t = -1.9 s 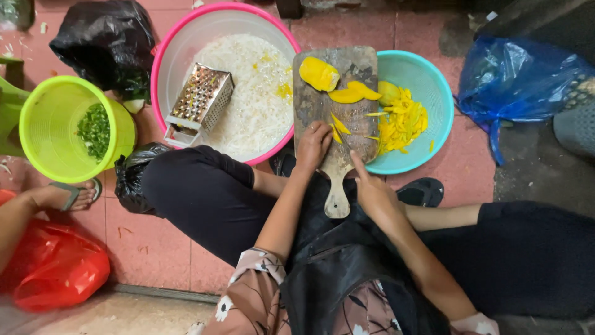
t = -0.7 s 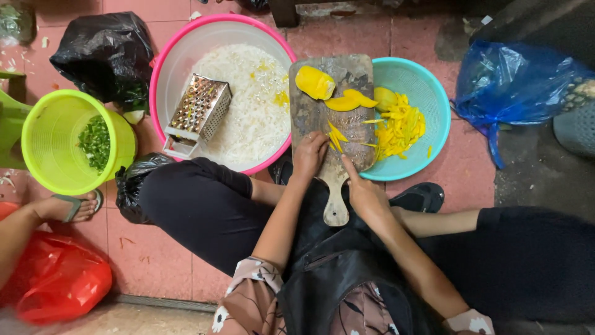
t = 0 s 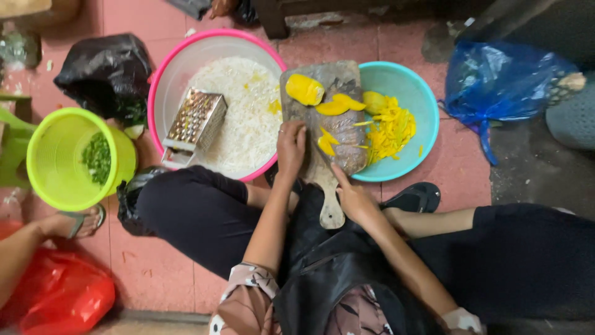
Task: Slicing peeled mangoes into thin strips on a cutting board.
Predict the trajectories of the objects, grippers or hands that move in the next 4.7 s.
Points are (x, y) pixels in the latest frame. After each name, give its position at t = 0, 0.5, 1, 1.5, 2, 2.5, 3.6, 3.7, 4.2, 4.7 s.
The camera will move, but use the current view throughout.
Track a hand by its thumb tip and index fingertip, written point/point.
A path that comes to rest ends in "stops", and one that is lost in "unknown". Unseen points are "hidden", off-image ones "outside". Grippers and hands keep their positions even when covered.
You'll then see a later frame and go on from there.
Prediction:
red-handled knife: (330, 165) (381, 159) (354, 155) (345, 145) (349, 164) (347, 150) (333, 137) (340, 147) (350, 159) (332, 137)
short mango slice: (331, 109) (343, 113) (333, 141) stops
thin mango strips: (327, 141) (371, 151) hidden hidden hidden hidden hidden hidden hidden hidden
left hand: (304, 129)/(304, 125) (337, 113)/(329, 107) (330, 156)/(328, 147) (332, 148)/(327, 136) (329, 145)/(326, 133) (330, 154)/(329, 135) stops
right hand: (339, 190)/(334, 166) (378, 179)/(383, 152) (353, 173)/(355, 145) (348, 171)/(347, 145) (359, 194)/(355, 168) (350, 174)/(348, 148) (346, 166)/(337, 139) (351, 175)/(343, 149) (360, 185)/(353, 161) (343, 157)/(332, 132)

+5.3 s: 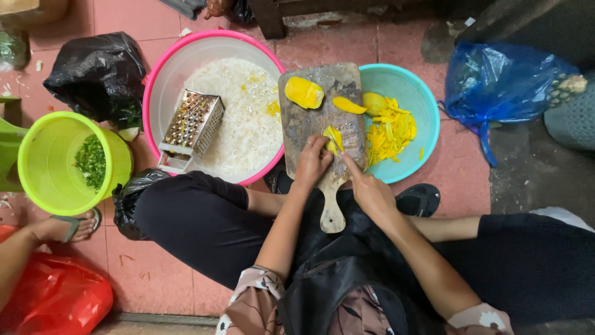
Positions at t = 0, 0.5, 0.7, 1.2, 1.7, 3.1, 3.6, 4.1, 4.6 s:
red-handled knife: (342, 154) (352, 166) (350, 160) (343, 154) (344, 156) (347, 156) (344, 157) (341, 155) (344, 159)
right hand: (355, 180)/(345, 155) (366, 193)/(356, 168) (361, 183)/(351, 160) (357, 180)/(346, 156) (356, 182)/(346, 158) (358, 182)/(349, 158) (355, 183)/(347, 158) (347, 175)/(341, 149) (352, 180)/(346, 155)

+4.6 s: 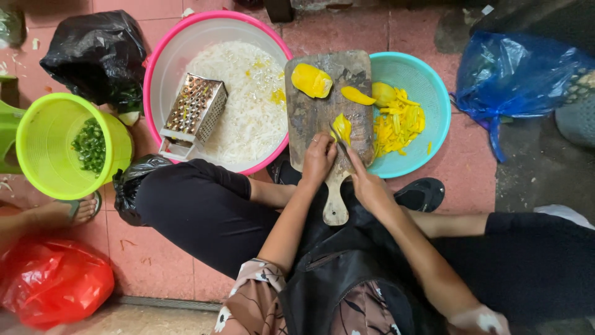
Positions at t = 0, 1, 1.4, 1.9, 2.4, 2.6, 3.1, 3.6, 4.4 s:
red-handled knife: (348, 154) (413, 144) (361, 144) (351, 136) (356, 148) (354, 149) (360, 163) (352, 136) (343, 135)
long curved mango slice: (357, 96) (361, 111) (343, 129) stops
left hand: (335, 145)/(333, 142) (348, 106)/(351, 105) (340, 144)/(336, 133) (340, 140)/(337, 128) stops
right hand: (355, 176)/(350, 150) (406, 168)/(418, 141) (361, 171)/(363, 144) (356, 164)/(351, 134) (361, 176)/(360, 147) (357, 173)/(358, 145) (367, 194)/(366, 166) (356, 163)/(355, 134) (354, 168)/(345, 134)

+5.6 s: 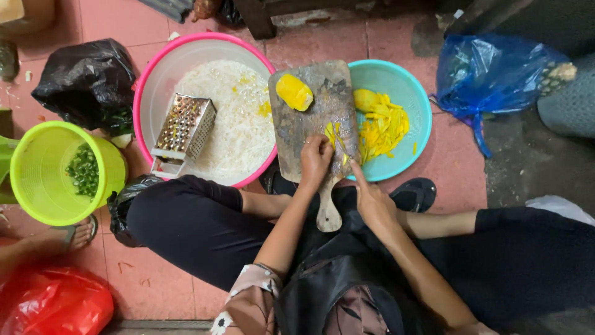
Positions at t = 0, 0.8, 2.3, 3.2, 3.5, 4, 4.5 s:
red-handled knife: (350, 158) (350, 162) (344, 159) (356, 152) (348, 164) (336, 148) (343, 150)
right hand: (360, 188)/(353, 162) (356, 190)/(354, 164) (350, 189)/(346, 164) (359, 184)/(359, 156) (351, 189)/(350, 163) (341, 175)/(339, 149) (346, 176)/(345, 151)

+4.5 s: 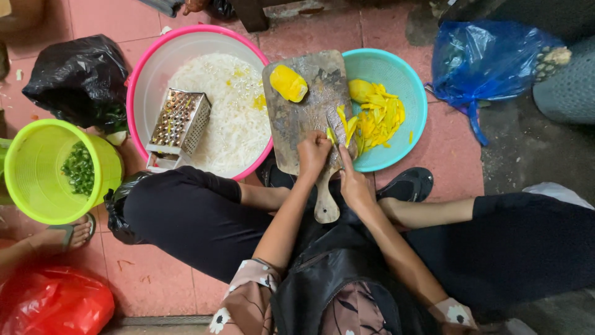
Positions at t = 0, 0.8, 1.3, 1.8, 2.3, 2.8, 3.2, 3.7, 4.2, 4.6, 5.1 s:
red-handled knife: (339, 146) (342, 158) (338, 149) (333, 162) (379, 149) (366, 144) (388, 150) (375, 160) (347, 160) (333, 156) (327, 151)
large peeled mango chunk: (288, 83) (288, 83) (288, 83) (288, 83) (288, 83) (296, 70) (296, 91) (293, 120) (307, 137) (314, 147) (315, 140)
left hand: (325, 142)/(327, 140) (329, 147)/(328, 142) (329, 147)/(329, 144) (396, 211)/(407, 194) (109, 140)/(99, 127) (284, 52)/(263, 40) (300, 94)/(284, 74) (288, 113)/(305, 99) (307, 134)/(291, 131) (310, 153)/(306, 136) (309, 153)/(304, 136)
right hand: (343, 173)/(342, 147) (347, 185)/(345, 160) (343, 173)/(342, 146) (356, 186)/(355, 164) (373, 166)/(384, 134) (364, 169)/(370, 140) (381, 171)/(396, 143) (368, 172)/(391, 145) (347, 177)/(352, 146) (337, 175)/(344, 156) (332, 167)/(342, 161)

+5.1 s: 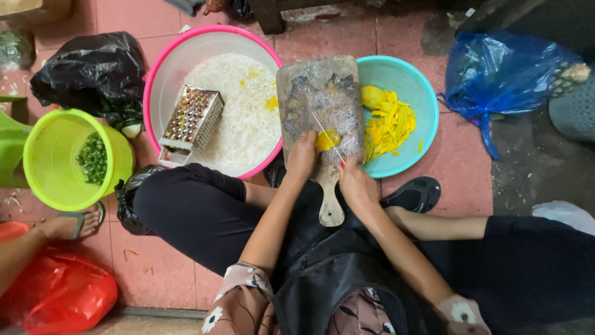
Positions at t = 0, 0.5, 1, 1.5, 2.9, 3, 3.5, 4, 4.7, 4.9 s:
red-handled knife: (337, 153) (339, 148) (358, 168) (390, 169) (358, 174) (363, 168) (355, 162) (386, 165) (355, 139) (367, 131)
large peeled mango chunk: (325, 140) (331, 140) (325, 143) (311, 103) (312, 111) stops
small mango end piece: hidden (338, 138) (348, 125) (348, 125) (338, 140) (333, 141) (416, 147) (579, 228) hidden hidden
left hand: (318, 153)/(314, 136) (322, 149)/(319, 138) (321, 148)/(318, 138) (338, 112)/(330, 102) (335, 142)/(330, 140) (332, 143)/(329, 140) (410, 138)/(409, 137) (556, 192)/(587, 182) (215, 107)/(201, 103) (289, 99)/(273, 82)
right hand: (340, 168)/(351, 164) (340, 163)/(350, 162) (359, 183)/(366, 186) (386, 182)/(392, 186) (359, 191)/(369, 193) (362, 185)/(372, 184) (359, 183)/(362, 183) (377, 175)/(383, 171) (353, 151)/(364, 140) (361, 140)/(374, 133)

